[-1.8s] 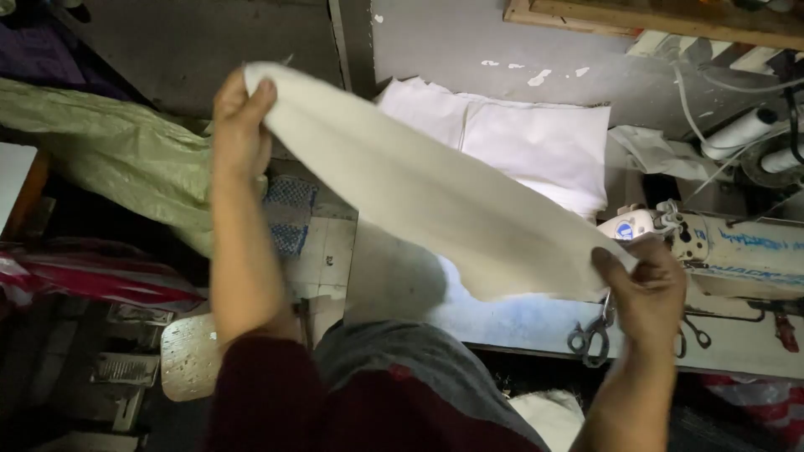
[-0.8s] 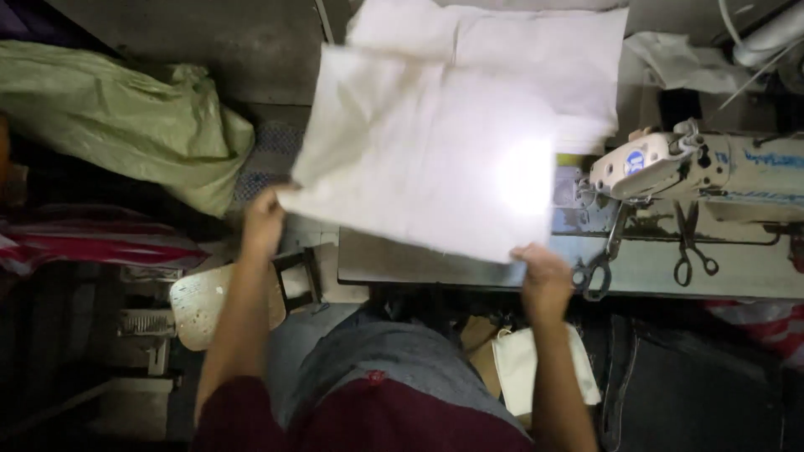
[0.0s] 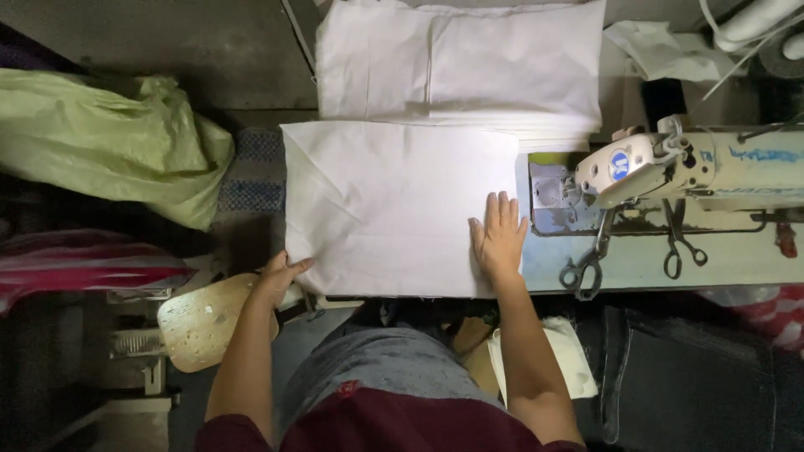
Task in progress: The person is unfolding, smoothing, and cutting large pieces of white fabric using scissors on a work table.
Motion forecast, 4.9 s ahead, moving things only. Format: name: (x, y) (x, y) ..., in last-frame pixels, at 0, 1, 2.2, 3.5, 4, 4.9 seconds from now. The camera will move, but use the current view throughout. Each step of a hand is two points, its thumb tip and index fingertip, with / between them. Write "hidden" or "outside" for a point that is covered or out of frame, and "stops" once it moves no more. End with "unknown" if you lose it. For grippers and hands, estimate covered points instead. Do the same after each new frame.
white fabric piece: (400, 208) (449, 211) (446, 205) (452, 211) (450, 211) (449, 219)
large tailor's shears: (594, 251) (594, 251) (593, 255) (476, 343) (472, 340) (471, 323)
left hand: (315, 261)/(299, 251) (396, 186)/(395, 179) (418, 184)/(418, 169) (463, 306)/(468, 302) (459, 301)/(462, 298) (452, 307)/(453, 309)
right hand: (472, 219)/(491, 196) (471, 259)/(478, 241) (576, 287)/(587, 271) (451, 385)/(458, 376) (445, 382)/(464, 394) (450, 368)/(458, 370)

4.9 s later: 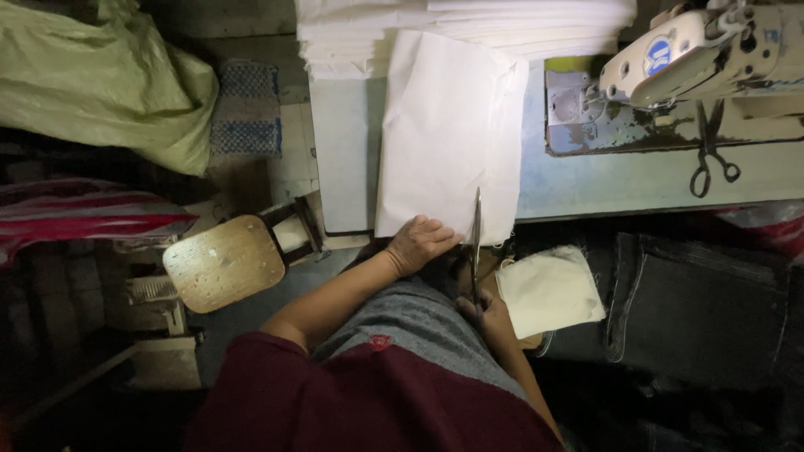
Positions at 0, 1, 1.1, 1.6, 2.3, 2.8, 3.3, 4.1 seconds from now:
white fabric piece: (450, 138) (452, 162) (451, 160) (448, 165) (447, 165) stops
large tailor's shears: (476, 251) (483, 212) (482, 210) (483, 201) (489, 181) (490, 159) (493, 145) (530, 195)
narrow white fabric strip: hidden hidden hidden hidden hidden hidden (504, 156) (536, 166)
left hand: (455, 235)/(457, 238) (455, 260)/(450, 261) (456, 260)/(452, 260) (423, 147)/(424, 118) unknown
right hand: (455, 297)/(463, 300) (454, 246)/(466, 251) (451, 249)/(467, 256) (447, 232)/(463, 246) (457, 215)/(475, 230) (457, 188)/(477, 209) (460, 173)/(480, 195) (505, 215)/(501, 225)

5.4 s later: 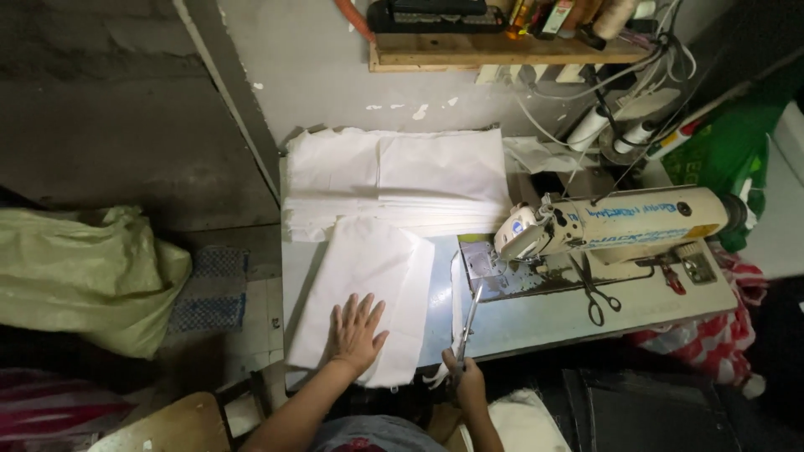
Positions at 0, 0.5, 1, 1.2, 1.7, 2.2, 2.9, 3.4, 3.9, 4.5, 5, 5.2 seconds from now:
white fabric piece: (364, 299) (368, 294) (369, 292) (370, 293) (375, 294) (376, 297) (387, 269) (387, 270) (383, 272) (382, 267) (384, 270) (386, 281)
large tailor's shears: (465, 336) (442, 352) (475, 358) (454, 356) (454, 350) (451, 346) (449, 348) (464, 357) (479, 373) (424, 386) (424, 382) (424, 371)
narrow white fabric strip: (456, 308) (456, 308) (532, 343) (500, 376) hidden hidden hidden hidden hidden hidden hidden hidden
left hand: (387, 332)/(381, 302) (392, 323)/(387, 294) (393, 323)/(388, 293) (393, 319)/(388, 294) (342, 253)/(334, 242) (353, 253)/(342, 239) (342, 243)/(323, 225) (409, 366)/(417, 347) (395, 360)/(403, 337) (396, 337)/(403, 343) (409, 343)/(409, 346) (415, 357)/(411, 360)
right hand: (445, 351)/(450, 370) (428, 388)/(429, 383) (456, 384)/(454, 391) (439, 388)/(442, 399) (438, 384)/(441, 391) (433, 380)/(439, 388) (433, 382)/(435, 385) (448, 384)/(446, 390) (462, 400)/(461, 407) (422, 434)/(411, 417) (411, 434)/(422, 438) (412, 405)/(413, 409)

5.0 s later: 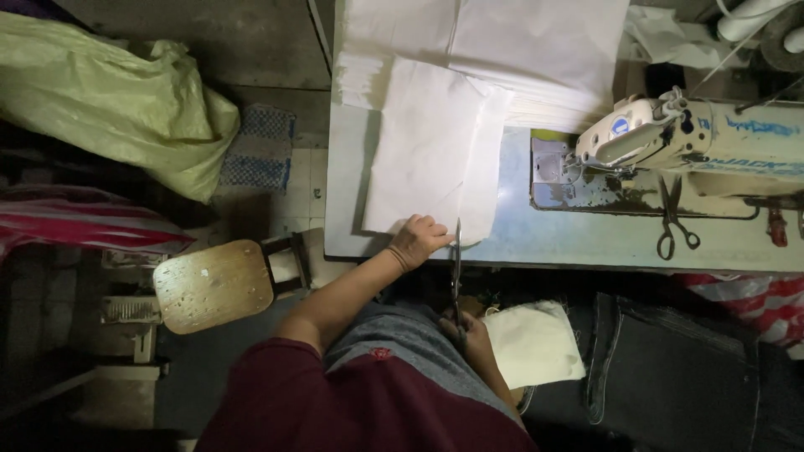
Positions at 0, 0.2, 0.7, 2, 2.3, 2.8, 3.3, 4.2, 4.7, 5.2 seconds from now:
white fabric piece: (436, 153) (436, 166) (436, 187) (442, 194) (444, 198) (436, 202) (432, 203) (429, 204) (424, 207) (415, 182)
large tailor's shears: (457, 276) (460, 266) (461, 257) (470, 232) (474, 218) (478, 205) (481, 194) (483, 190) (479, 197) (497, 248)
wide white fabric offcut: hidden hidden hidden hidden hidden (499, 202) (499, 202) (499, 202) (499, 202) (518, 244)
left hand: (448, 236)/(448, 239) (452, 252)/(447, 253) (450, 283)/(441, 280) (433, 243)/(427, 250) (427, 243)/(422, 220) (424, 248)/(420, 225) (424, 248)/(419, 223) (422, 250)/(417, 226) (419, 252)/(415, 227) (405, 218)/(414, 212)
right hand: (435, 320)/(445, 325) (442, 296)/(440, 299) (446, 284)/(443, 286) (449, 258)/(454, 273) (450, 242)/(459, 260) (455, 227)/(461, 244) (455, 213)/(466, 233) (457, 210)/(469, 229) (451, 212)/(469, 232) (464, 263)/(469, 278)

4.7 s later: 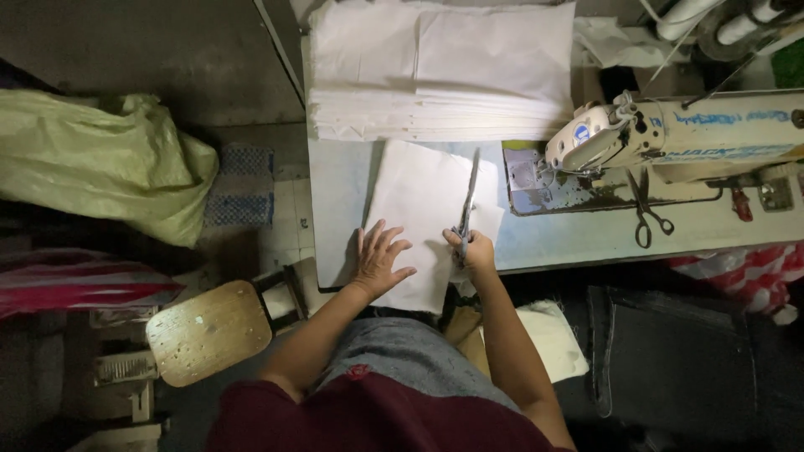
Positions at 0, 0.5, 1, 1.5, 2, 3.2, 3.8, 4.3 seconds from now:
white fabric piece: (415, 226) (403, 204) (413, 205) (442, 184) (440, 185) (440, 183) (418, 154) (418, 150)
large tailor's shears: (466, 211) (490, 258) (499, 265) (530, 280) (526, 286) (512, 280) (505, 268) (508, 272)
wide white fabric offcut: (486, 216) (509, 252) (518, 257) (511, 279) (501, 282) hidden hidden hidden
left hand: (416, 271)/(408, 247) (397, 239)/(405, 232) (424, 252)/(426, 224) (430, 227)/(443, 207) (413, 249)/(409, 238) (394, 139)/(392, 142) (393, 246)/(398, 239) (399, 232)/(396, 230)
right hand: (442, 229)/(461, 245) (461, 277)/(467, 290) (470, 281)/(476, 294) (501, 288)/(505, 303) (515, 298)/(494, 305) (505, 308)/(480, 312) (501, 294)/(476, 301) (506, 297)/(476, 304)

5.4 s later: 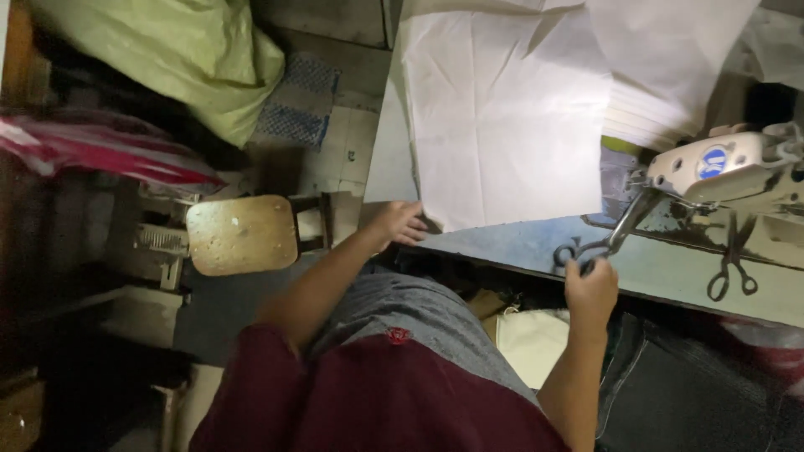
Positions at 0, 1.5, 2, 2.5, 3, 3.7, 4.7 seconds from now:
white fabric piece: (506, 119) (506, 120) (504, 128) (505, 129) (504, 132) (505, 136) (500, 138)
large tailor's shears: (609, 241) (610, 239) (610, 240) (611, 252) (611, 246) (595, 274) (448, 262)
left hand: (422, 198)/(419, 210) (430, 222)/(430, 221) (429, 221)/(422, 217) (437, 230)/(433, 207) (443, 227)/(426, 196) (436, 215)/(425, 212) (437, 235)/(437, 213)
right hand: (567, 264)/(588, 266) (429, 237)/(430, 232) (574, 261)/(588, 253) (572, 288)/(588, 282) (590, 282)/(605, 271) (558, 292)/(580, 306) (441, 310)/(443, 301)

